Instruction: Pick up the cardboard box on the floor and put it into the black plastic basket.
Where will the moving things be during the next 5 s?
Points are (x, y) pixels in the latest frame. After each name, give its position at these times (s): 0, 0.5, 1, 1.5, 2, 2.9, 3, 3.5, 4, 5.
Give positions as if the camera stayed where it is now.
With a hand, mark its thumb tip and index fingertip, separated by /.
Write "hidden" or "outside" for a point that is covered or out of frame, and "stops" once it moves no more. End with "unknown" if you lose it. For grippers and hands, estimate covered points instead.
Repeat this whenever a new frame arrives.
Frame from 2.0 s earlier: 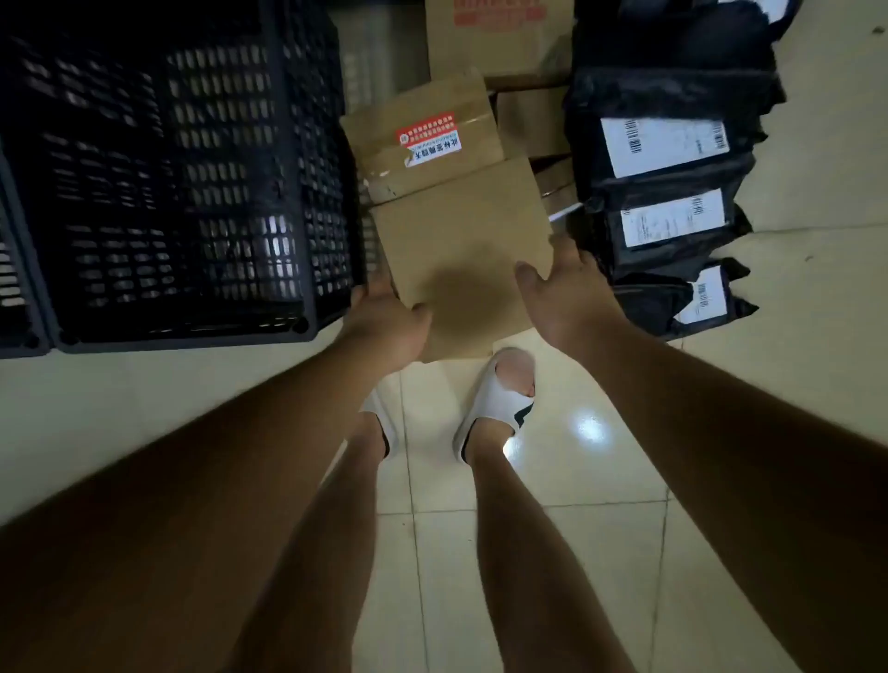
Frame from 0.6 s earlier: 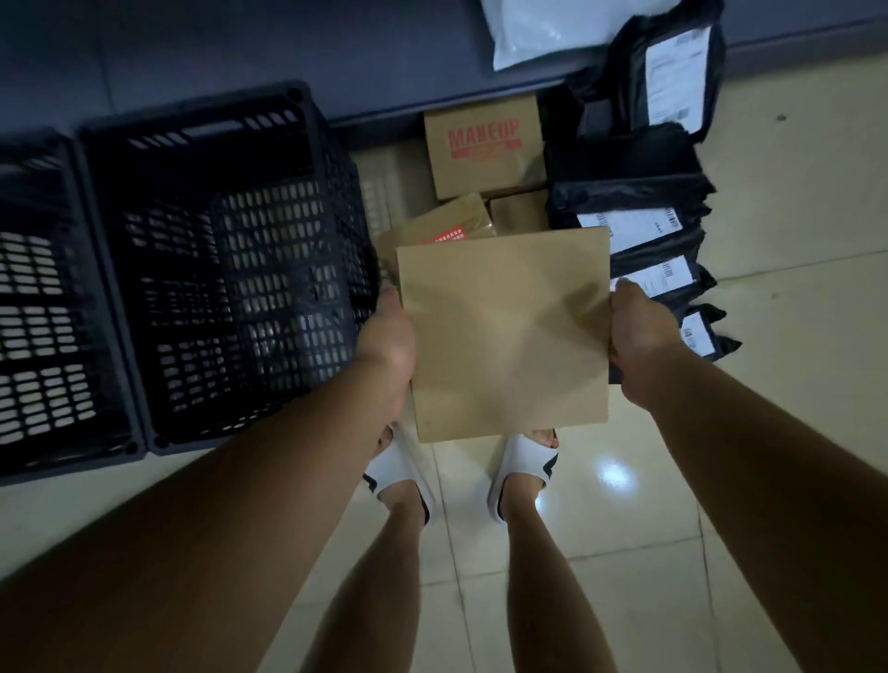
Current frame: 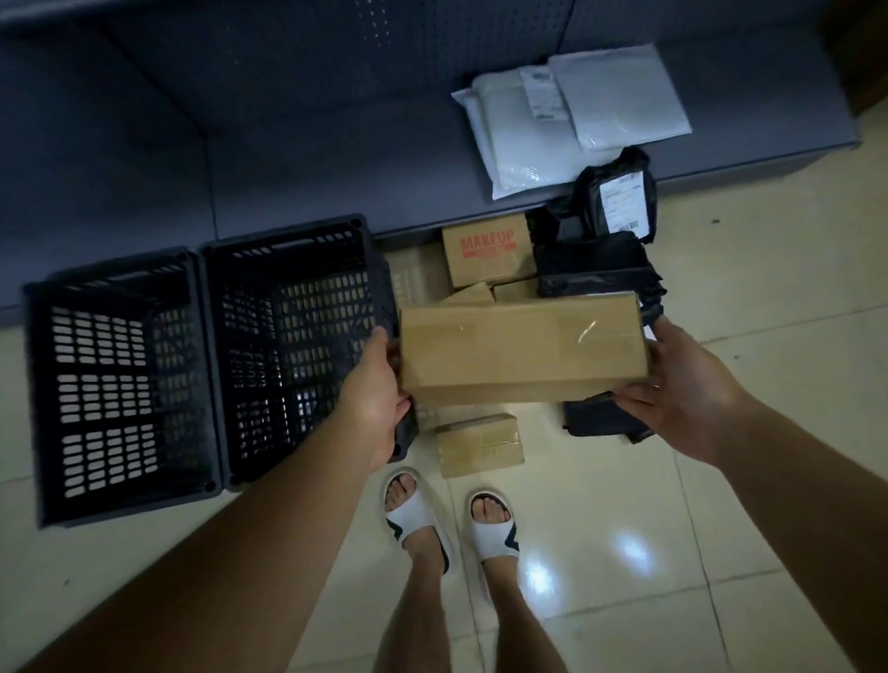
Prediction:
large flat cardboard box with white label: (522, 350) (483, 382) (290, 459) (2, 669) outside outside outside outside (99, 388) (176, 342)
left hand: (380, 331)/(409, 343) (362, 418)/(385, 386) (178, 546)/(172, 532) outside outside outside outside outside (26, 415)/(22, 412) (143, 364)/(131, 349)
right hand: (651, 319)/(617, 333) (567, 346)/(563, 352) (341, 424)/(335, 429) (23, 617)/(1, 621) outside outside outside (5, 424)/(52, 410) (105, 376)/(154, 372) (182, 353)/(211, 336)

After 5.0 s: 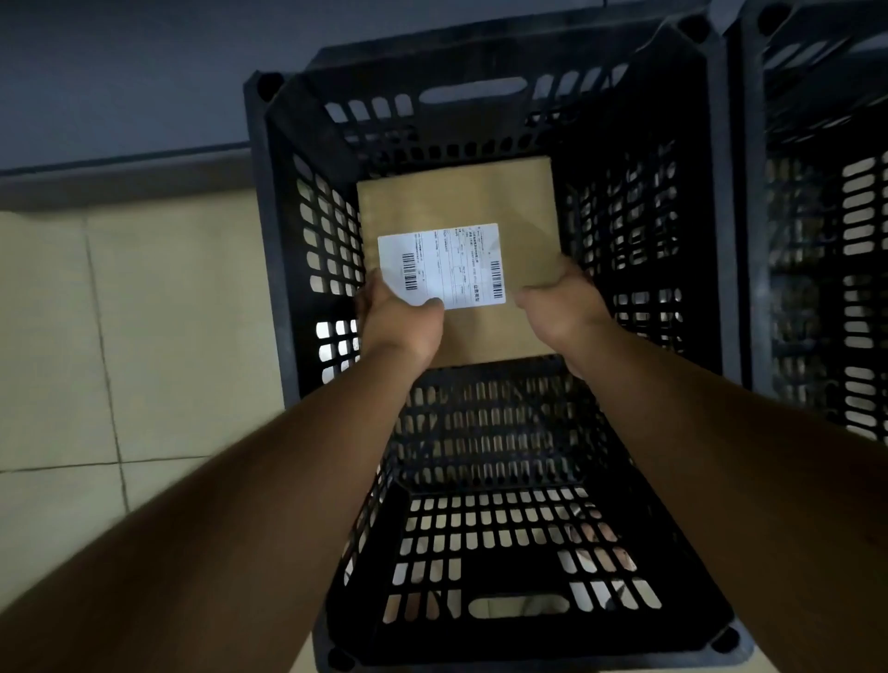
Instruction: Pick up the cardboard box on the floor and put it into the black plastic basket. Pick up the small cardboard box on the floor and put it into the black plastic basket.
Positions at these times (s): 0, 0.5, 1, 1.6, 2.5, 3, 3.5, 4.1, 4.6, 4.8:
left hand: (428, 302)/(388, 267) (444, 294)/(390, 257) (558, 309)/(487, 199) unknown
right hand: (519, 289)/(546, 258) (523, 280)/(567, 223) (653, 320)/(724, 156) unknown

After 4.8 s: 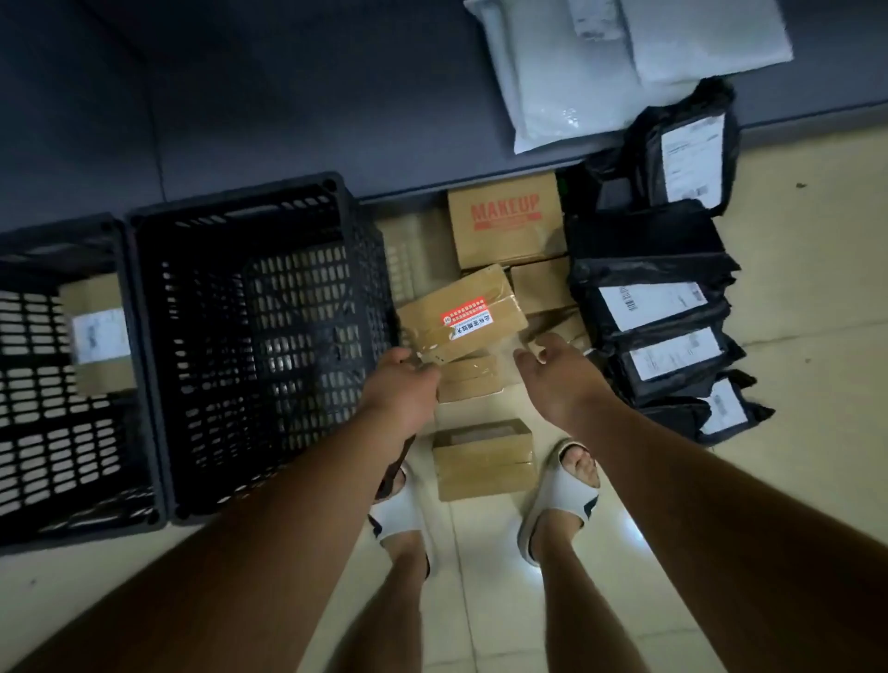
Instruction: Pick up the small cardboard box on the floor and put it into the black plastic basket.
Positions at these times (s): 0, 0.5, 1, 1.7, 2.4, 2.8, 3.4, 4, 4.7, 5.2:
cardboard box with red and white sticker: (462, 316) (459, 314) (465, 317) (507, 330) (327, 428) (54, 625) outside outside outside outside
left hand: (431, 362)/(411, 348) (437, 325)/(421, 332) (445, 332)/(436, 339) (413, 310)/(402, 334) (201, 560)/(180, 522) outside outside outside outside outside
right hand: (519, 349)/(534, 341) (502, 316)/(510, 301) (497, 312)/(511, 305) (598, 324)/(593, 339) (428, 456)/(414, 428) (52, 631)/(65, 587) outside outside outside outside/(33, 467)

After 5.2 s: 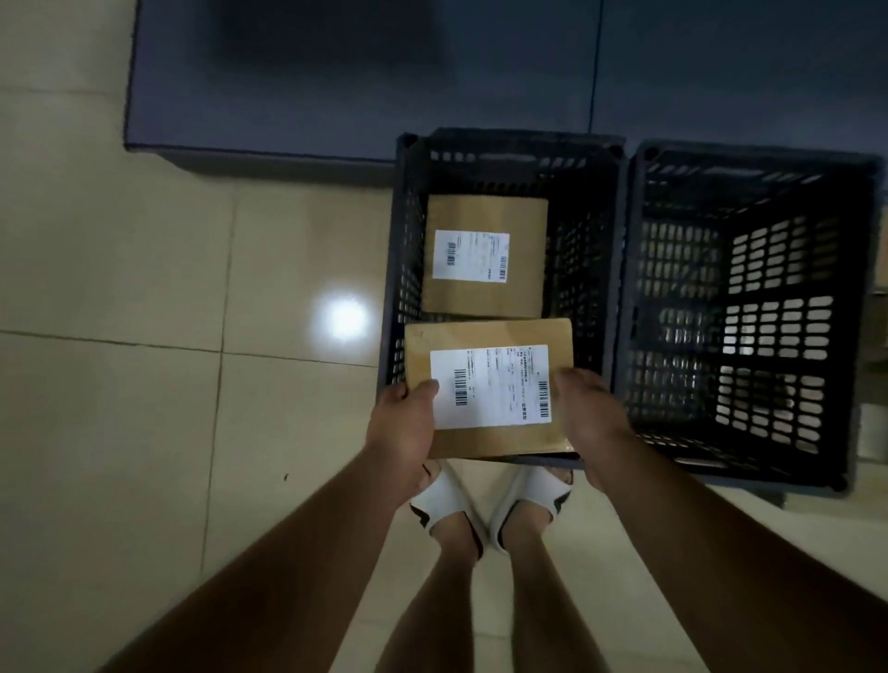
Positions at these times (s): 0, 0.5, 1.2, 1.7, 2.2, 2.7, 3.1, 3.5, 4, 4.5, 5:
cardboard box with red and white sticker: (490, 387) (483, 367) (467, 359) (473, 357) stops
left hand: (427, 380)/(420, 381) (449, 352)/(433, 358) (450, 357)/(428, 350) (474, 342)/(450, 323) (575, 349)/(551, 298) (750, 479)/(746, 405) outside outside outside outside outside
right hand: (556, 369)/(550, 376) (534, 356)/(539, 359) (503, 362)/(517, 348) (520, 354)/(544, 328) (622, 363)/(672, 327) outside outside outside outside outside outside

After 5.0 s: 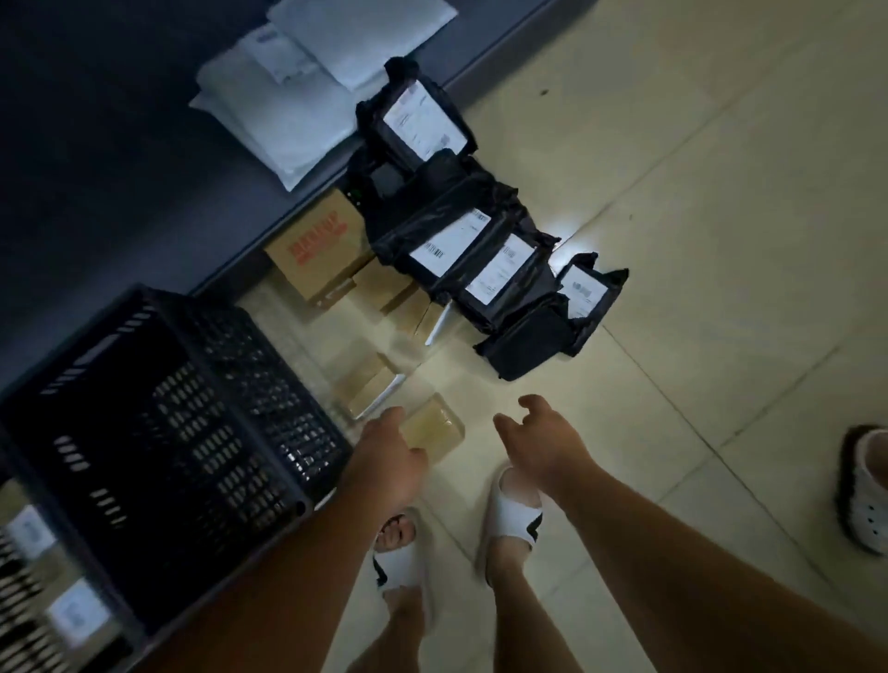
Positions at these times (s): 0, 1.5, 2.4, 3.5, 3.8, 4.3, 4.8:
small cardboard box with handwritten mark on label: (431, 429) (410, 449) (252, 492) outside outside outside outside
left hand: (412, 446)/(400, 404) (364, 468)/(363, 481) (211, 593)/(188, 581) outside outside outside outside
right hand: (499, 409)/(523, 399) (431, 421)/(441, 405) (298, 456)/(282, 433) outside outside outside outside

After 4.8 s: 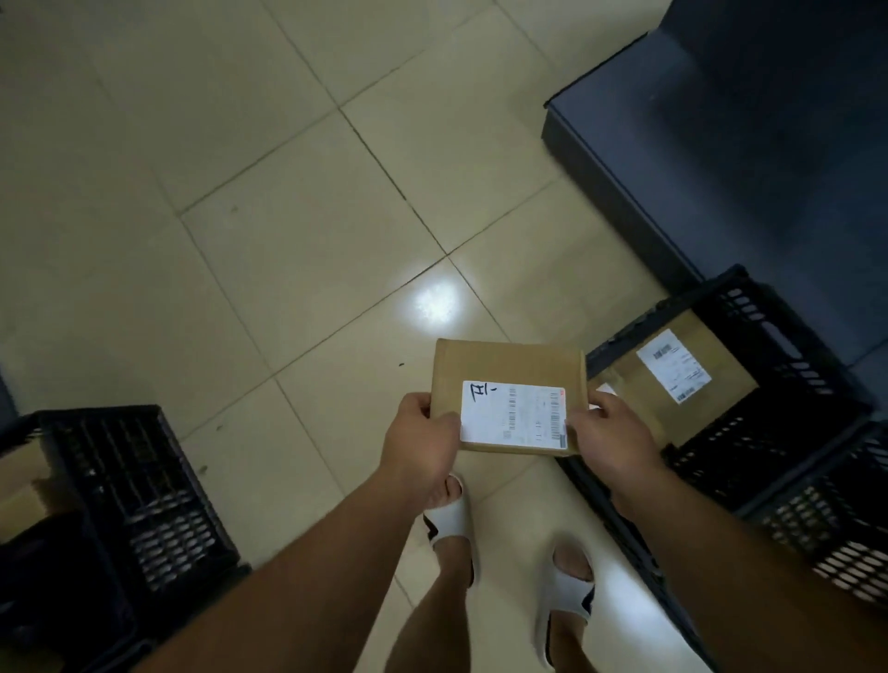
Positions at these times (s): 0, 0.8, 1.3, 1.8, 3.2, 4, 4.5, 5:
small cardboard box with handwritten mark on label: (509, 397) (730, 412) (742, 381) (717, 353) (724, 350) (724, 350) (724, 350) hidden
left hand: (444, 418)/(443, 399) (688, 388)/(680, 383) (716, 367)/(706, 338) (693, 351)/(686, 334) (843, 446)/(860, 409) outside outside outside
right hand: (571, 412)/(565, 401) (778, 452)/(772, 446) (773, 420)/(782, 415) (729, 402)/(747, 389) (866, 502)/outside outside outside outside

